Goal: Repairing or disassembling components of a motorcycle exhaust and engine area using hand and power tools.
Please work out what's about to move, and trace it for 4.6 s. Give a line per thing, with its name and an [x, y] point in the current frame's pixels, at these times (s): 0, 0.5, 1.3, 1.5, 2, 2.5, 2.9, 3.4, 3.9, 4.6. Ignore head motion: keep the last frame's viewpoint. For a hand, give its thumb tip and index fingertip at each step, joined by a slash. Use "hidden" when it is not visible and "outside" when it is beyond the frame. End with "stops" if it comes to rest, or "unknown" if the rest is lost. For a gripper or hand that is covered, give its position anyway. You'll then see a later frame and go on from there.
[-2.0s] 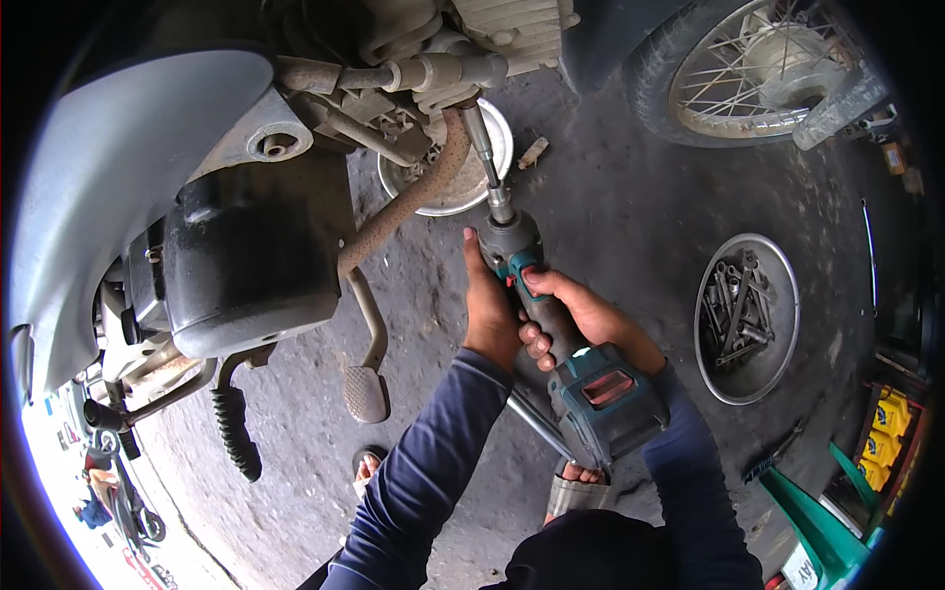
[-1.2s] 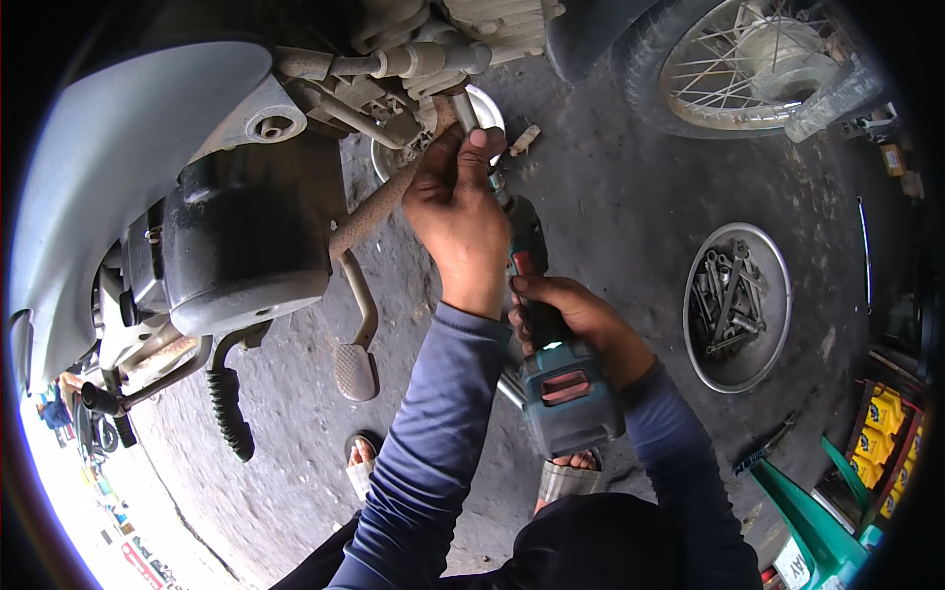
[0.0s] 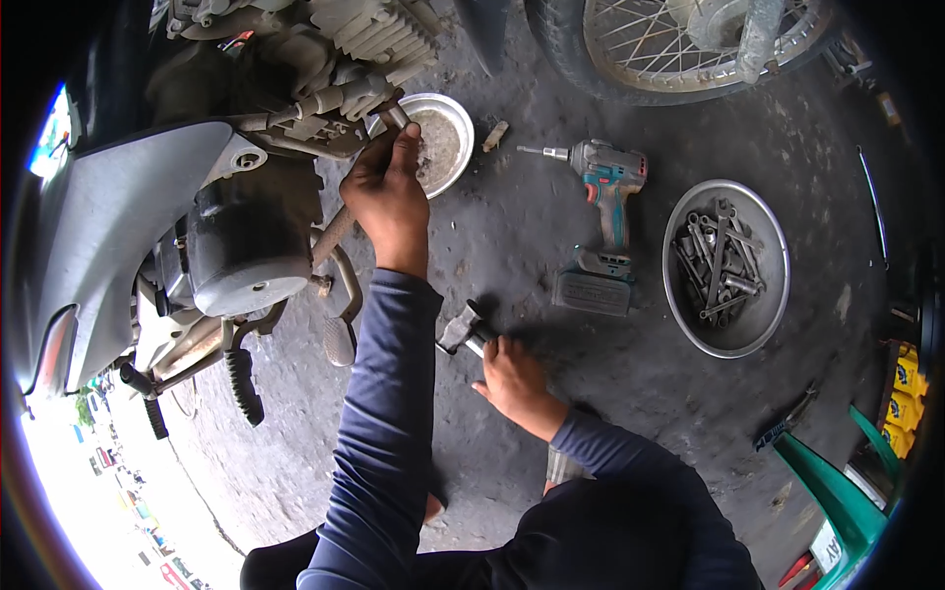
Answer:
hammer with steel pipe handle: [487, 351] [492, 312] [491, 283] [485, 284] [477, 281] [483, 286] [485, 288] [473, 283] [468, 312] [538, 423]
left hand: [410, 130]/[408, 131] [411, 128]/[412, 128] [414, 126]/[412, 127] [410, 127]/[406, 130] [420, 128]/[410, 133] [418, 121]/[366, 113] [413, 127]/[370, 110] stops
right hand: [480, 369]/[495, 348] [462, 268]/[469, 278] [444, 208]/[449, 212] [443, 207]/[449, 212] [448, 204]/[452, 207] [452, 207]/[452, 213] [450, 205]/[450, 212] [449, 203]/[452, 209] [446, 235]/[447, 236] [595, 197]/[634, 191]

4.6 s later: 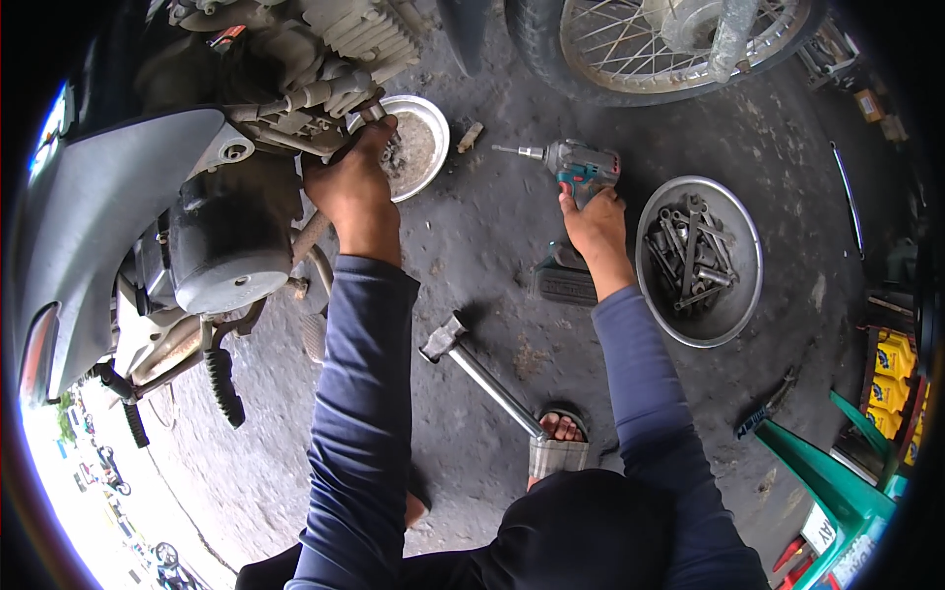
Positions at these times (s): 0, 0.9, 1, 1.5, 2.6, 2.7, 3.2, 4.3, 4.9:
teal cordless impact driver: [580, 211] [476, 286] [471, 287] [456, 289] [484, 296] [487, 291] [490, 278] [497, 280] [502, 280]
deep steel socket: [375, 112] [378, 114] [379, 112] [384, 109] [399, 126] stops
left hand: [387, 122]/[353, 107] [391, 130]/[355, 113] [388, 126]/[355, 111] [393, 123]/[358, 111] [416, 229]/[466, 227] [423, 229]/[465, 226] [430, 221]/[469, 216] [421, 221]/[458, 217] [424, 221]/[454, 215]
right hand: [569, 196]/[607, 190] [464, 243]/[465, 268] [457, 241]/[460, 266] [442, 242]/[444, 267] [456, 239]/[457, 286] [461, 236]/[464, 288] [465, 221]/[469, 272] [461, 229]/[468, 269] [468, 227]/[471, 266]

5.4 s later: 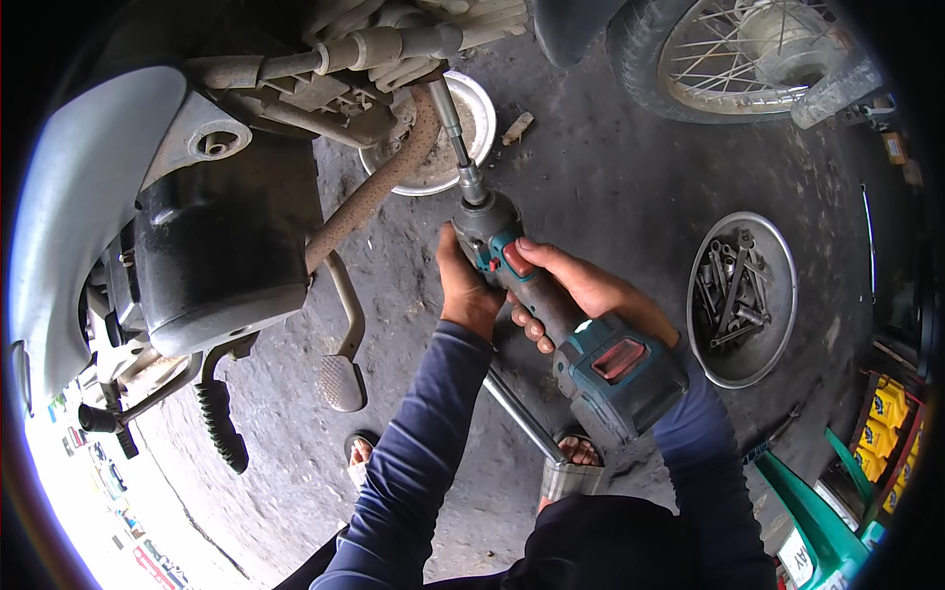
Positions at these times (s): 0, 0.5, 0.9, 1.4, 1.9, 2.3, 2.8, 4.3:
teal cordless impact driver: [549, 304] [541, 301] [537, 311] [599, 360] [622, 284] stops
deep steel socket: [443, 102] [435, 109] [452, 134] [521, 325] [445, 260] [445, 260] [493, 312] [554, 299]
left hand: [452, 219]/[489, 214] [450, 215]/[481, 211] [439, 225]/[466, 221] [572, 325]/[570, 302] [508, 416]/[514, 393] [457, 267]/[447, 242] [485, 314]/[490, 313] [433, 294]/[435, 299]
right hand: [522, 245]/[516, 291] [512, 247]/[511, 286] [516, 265]/[513, 298] [576, 354]/[593, 329] [614, 286]/[643, 261] [604, 312]/[624, 289] [498, 375]/[506, 356] [543, 304]/[552, 306]

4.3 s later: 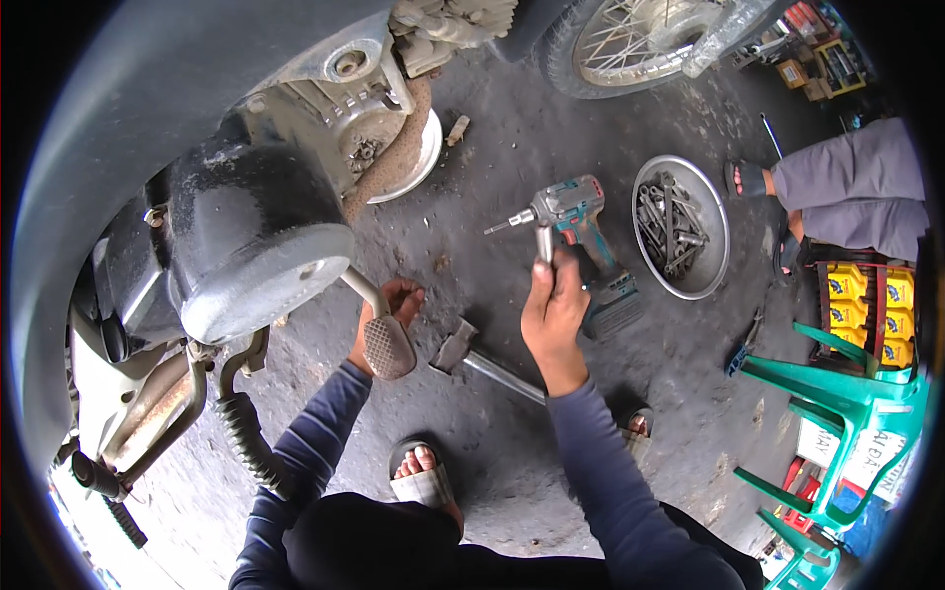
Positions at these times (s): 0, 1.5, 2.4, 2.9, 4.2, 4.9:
teal cordless impact driver: [591, 240] [591, 240] [557, 333] [539, 330] [591, 273] [593, 246]
deep steel socket: [545, 245] [449, 304] [437, 292] [442, 237] hidden hidden
left hand: [418, 288]/[420, 294] [453, 282]/[468, 283] [454, 286]/[451, 290] [426, 347]/[417, 312] [463, 406]/[464, 407] [712, 413]/[706, 384]
right hand: [533, 256]/[539, 259] [558, 249]/[592, 238] [539, 342]/[567, 328] [524, 334]/[527, 319] [535, 203]/[533, 203] [602, 286]/[596, 268]

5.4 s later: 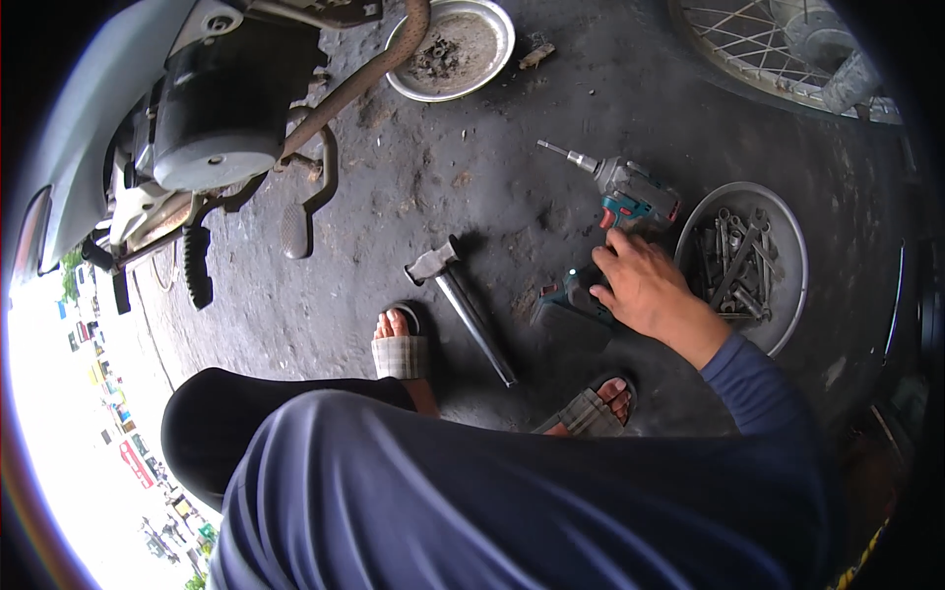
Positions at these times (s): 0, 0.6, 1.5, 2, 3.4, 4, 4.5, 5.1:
teal cordless impact driver: [617, 236] [610, 271] stops
hammer with steel pipe handle: [464, 310] [446, 278] [439, 290] [440, 290] [525, 99] [529, 92] [524, 88] [511, 99]
left hand: [783, 473]/[798, 450] [428, 43]/[449, 19] outside/[384, 1] outside [379, 14]/outside [380, 5]/outside outside outside
right hand: [601, 289]/[606, 259] [436, 308]/[450, 290] [427, 301]/[439, 297] [431, 299]/[442, 292] [489, 85]/[499, 74] [490, 77]/[499, 67] [476, 69]/[483, 60] [474, 75]/[484, 66]

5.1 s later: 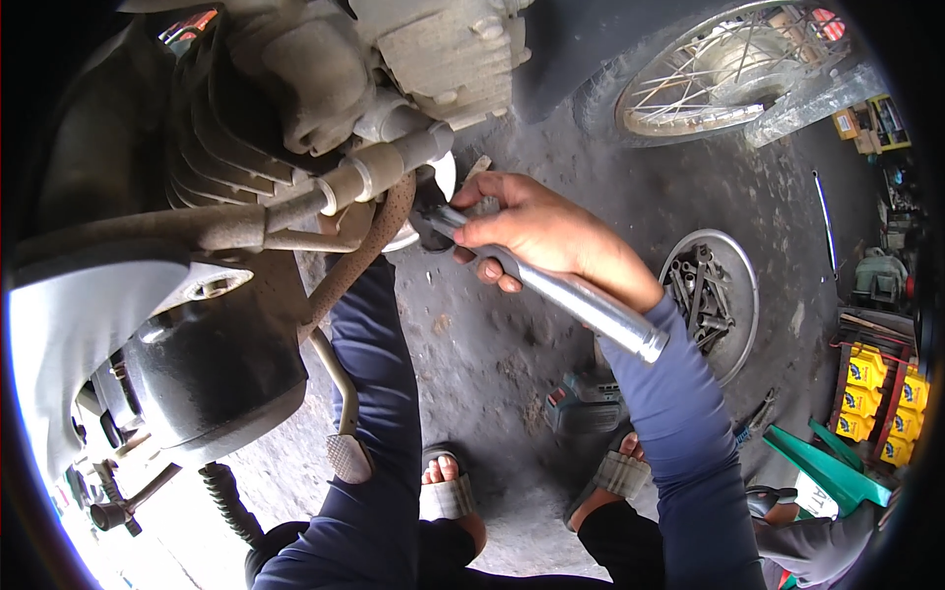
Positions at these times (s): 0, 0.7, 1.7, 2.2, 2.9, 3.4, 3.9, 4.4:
hammer with steel pipe handle: [527, 274] [504, 361] [501, 360] [476, 315] [482, 316] [494, 305] [504, 305] [467, 425]
left hand: [298, 138]/[331, 105] [319, 152]/[338, 133] [325, 168]/[361, 131] [248, 187]/[285, 136] [294, 173]/[345, 139] [337, 165]/[388, 148] [327, 154]/[368, 133] [331, 163]/[365, 132]
right hand: [461, 238]/[455, 216] [414, 204]/[405, 198] [489, 377]/[512, 365] [463, 259]/[464, 267] [464, 250]/[461, 260] [464, 253]/[460, 258] [467, 269]/[463, 271] [493, 397]/[509, 380]

